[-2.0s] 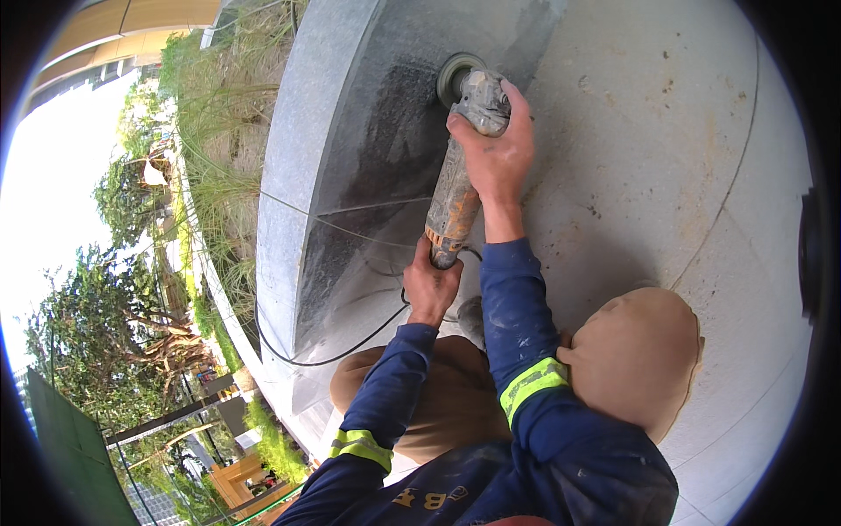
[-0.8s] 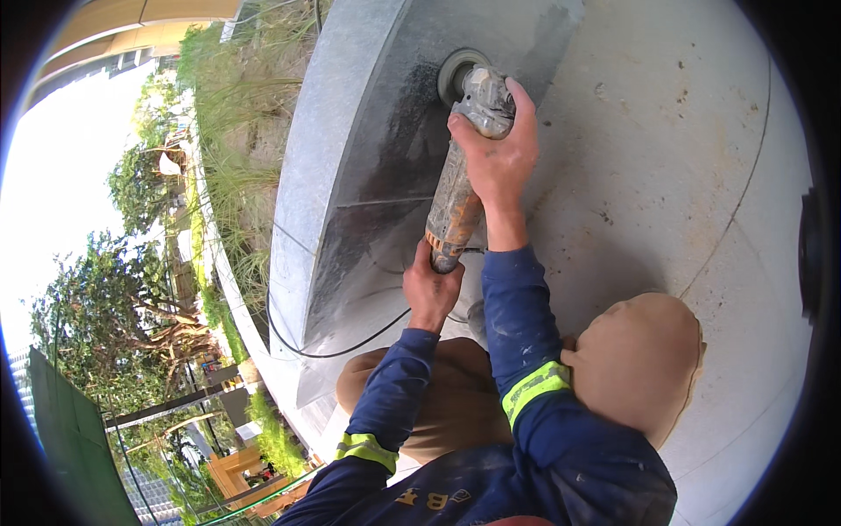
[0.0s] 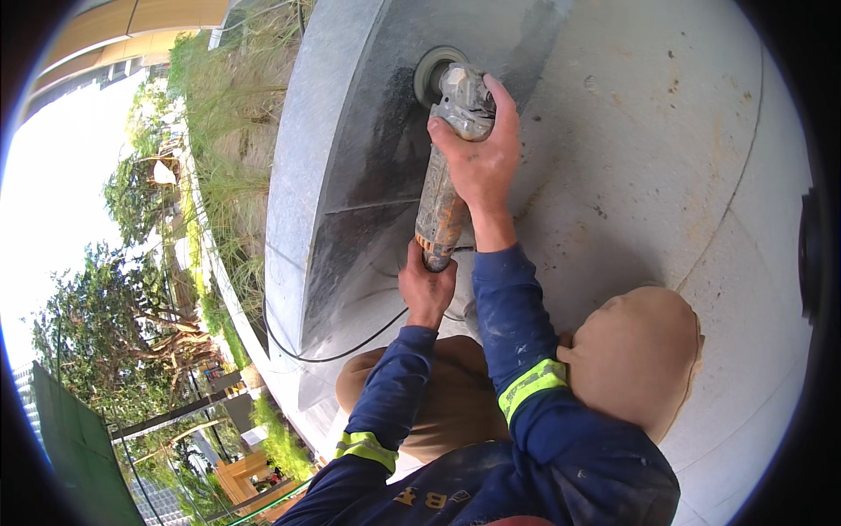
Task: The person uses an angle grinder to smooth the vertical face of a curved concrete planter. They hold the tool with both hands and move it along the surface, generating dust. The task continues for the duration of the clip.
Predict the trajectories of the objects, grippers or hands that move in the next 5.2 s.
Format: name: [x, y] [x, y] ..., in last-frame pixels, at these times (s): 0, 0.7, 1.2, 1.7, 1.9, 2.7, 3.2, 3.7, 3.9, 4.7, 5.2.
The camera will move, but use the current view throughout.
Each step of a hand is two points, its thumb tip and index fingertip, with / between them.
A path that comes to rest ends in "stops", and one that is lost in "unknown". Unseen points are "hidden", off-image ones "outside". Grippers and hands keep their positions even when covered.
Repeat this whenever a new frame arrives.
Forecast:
grey and orange angle grinder: [445, 171] [468, 170] [474, 170] [482, 173] [484, 180] [468, 174] [472, 175] [463, 171] [443, 164] [465, 177] [465, 173]
left hand: [447, 258]/[427, 237] [460, 255]/[439, 230] [463, 255]/[442, 233] [468, 255]/[449, 232] [470, 259]/[451, 236] [458, 259]/[438, 234] [461, 258]/[442, 235] [458, 257]/[438, 235] [450, 253]/[428, 232] [459, 259]/[439, 237] [456, 259]/[437, 237]
right hand: [437, 121]/[490, 84] [468, 116]/[514, 90] [472, 117]/[517, 90] [485, 120]/[526, 100] [487, 127]/[528, 109] [464, 119]/[513, 91] [471, 122]/[514, 99] [457, 123]/[508, 89] [426, 115]/[483, 68] [460, 126]/[509, 96] [459, 120]/[506, 93]

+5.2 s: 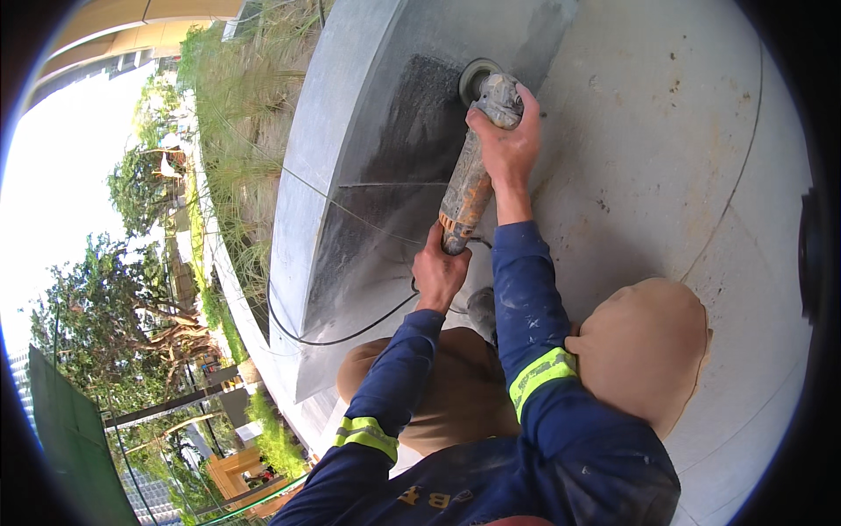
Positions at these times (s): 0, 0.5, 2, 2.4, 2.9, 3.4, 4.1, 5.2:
grey and orange angle grinder: [473, 163] [462, 162] [446, 145] [445, 150] [439, 162] [483, 170] [474, 177] [455, 166]
left hand: [462, 248]/[444, 226] [457, 249]/[437, 224] [449, 240]/[428, 224] [450, 241]/[429, 223] [436, 253]/[416, 234] [465, 252]/[446, 227] [456, 261]/[441, 242] [453, 253]/[432, 239]
right hand: [469, 111]/[513, 88] [456, 115]/[503, 85] [430, 92]/[487, 50] [434, 93]/[490, 55] [425, 109]/[484, 70] [488, 113]/[524, 100] [473, 120]/[514, 96] [455, 111]/[498, 78]

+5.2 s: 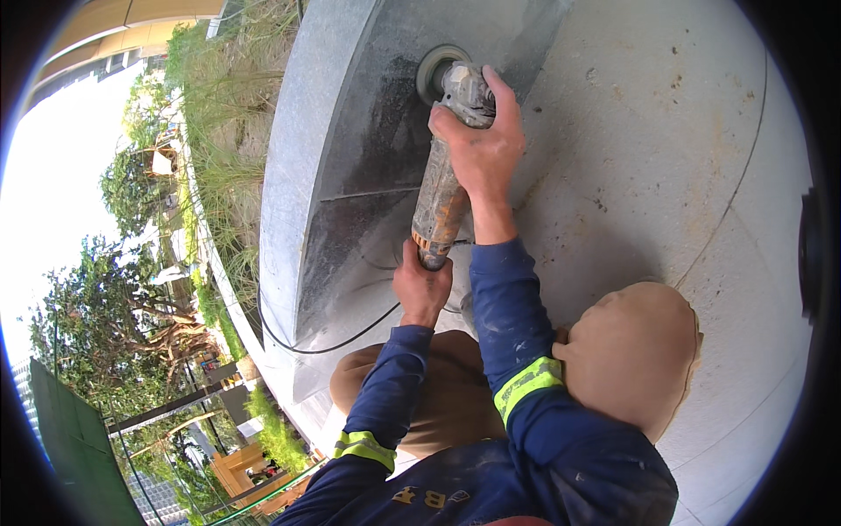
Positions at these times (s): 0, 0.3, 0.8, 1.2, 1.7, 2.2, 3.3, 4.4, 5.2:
grey and orange angle grinder: [444, 167] [456, 169] [461, 173] [449, 165] [429, 164] [431, 169] [439, 169] [443, 163] [420, 177]
left hand: [443, 255]/[422, 241] [445, 255]/[426, 239] [447, 256]/[427, 241] [443, 254]/[422, 240] [431, 254]/[410, 238] [428, 259]/[407, 241] [440, 252]/[420, 237] [436, 251]/[416, 235] [426, 256]/[405, 240]
right hand: [443, 109]/[490, 73] [455, 110]/[501, 80] [462, 108]/[504, 82] [441, 104]/[488, 68] [419, 104]/[472, 65] [422, 112]/[475, 76] [439, 116]/[488, 79] [436, 108]/[487, 73] [408, 127]/[460, 82]

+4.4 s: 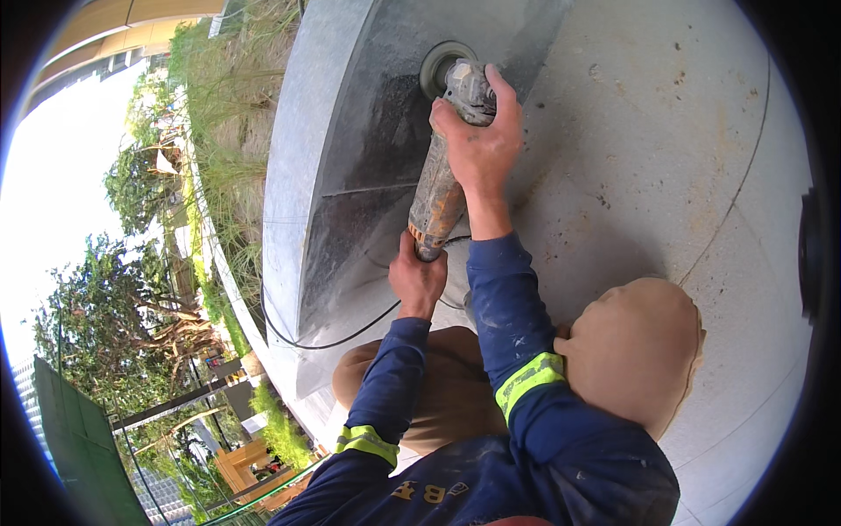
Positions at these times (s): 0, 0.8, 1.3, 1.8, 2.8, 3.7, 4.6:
grey and orange angle grinder: [442, 160] [419, 175] [435, 170] [457, 167] [475, 175] [466, 167] [451, 162]
left hand: [436, 248]/[416, 232] [426, 253]/[406, 237] [433, 249]/[413, 234] [445, 250]/[428, 234] [454, 248]/[437, 235] [451, 248]/[433, 235] [449, 247]/[429, 234]
right hand: [433, 106]/[484, 70] [406, 126]/[457, 80] [435, 114]/[482, 81] [460, 111]/[505, 86] [483, 114]/[520, 99] [466, 113]/[511, 88] [444, 110]/[489, 74]

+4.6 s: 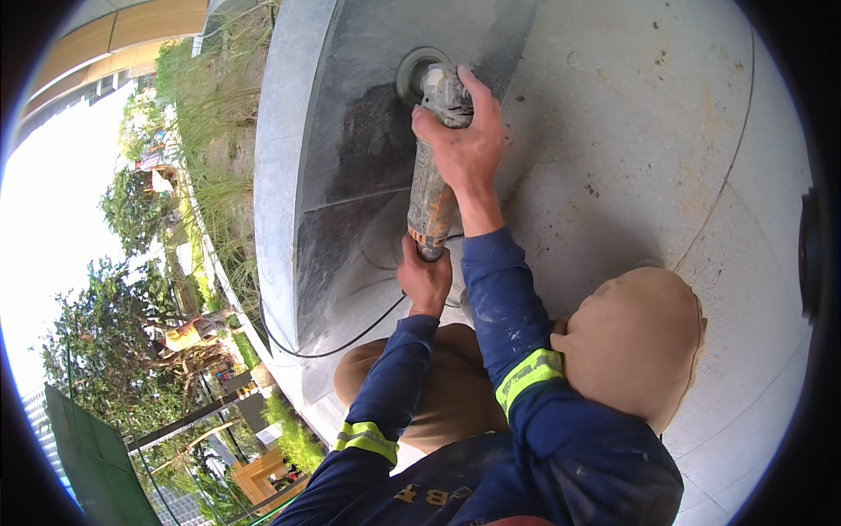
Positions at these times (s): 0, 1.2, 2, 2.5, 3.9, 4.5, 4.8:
grey and orange angle grinder: [432, 163] [446, 172] [435, 167] [419, 161] [458, 173] [466, 175] [467, 176]
left hand: [438, 247]/[418, 236] [443, 252]/[424, 239] [439, 249]/[419, 235] [431, 248]/[408, 231] [449, 249]/[429, 231] [452, 250]/[434, 234] [452, 249]/[436, 233]
right hand: [419, 113]/[462, 72] [442, 116]/[483, 86] [430, 112]/[473, 76] [409, 109]/[457, 67] [465, 122]/[501, 101] stops

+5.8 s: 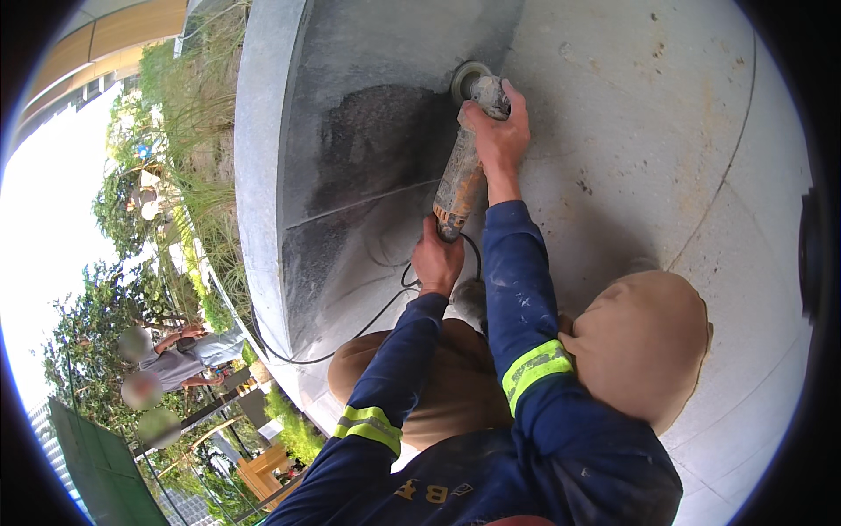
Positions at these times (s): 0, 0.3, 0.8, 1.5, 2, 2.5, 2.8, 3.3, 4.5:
grey and orange angle grinder: [465, 158] [466, 159] [465, 156] [431, 168] [439, 218] [419, 214] [390, 207] [439, 183] [395, 201]
left hand: [454, 235]/[436, 222] [455, 235]/[436, 223] [455, 234]/[437, 221] [441, 246]/[420, 235] [430, 302]/[405, 279] [428, 294]/[405, 275] [404, 287]/[383, 269] [432, 265]/[411, 244] [420, 287]/[394, 275]
right hand: [463, 104]/[500, 83] [465, 106]/[502, 84] [465, 103]/[502, 81] [417, 121]/[460, 79] [431, 169]/[494, 117] [389, 176]/[457, 101] [351, 175]/[411, 98] [435, 124]/[473, 93] [367, 161]/[419, 99]

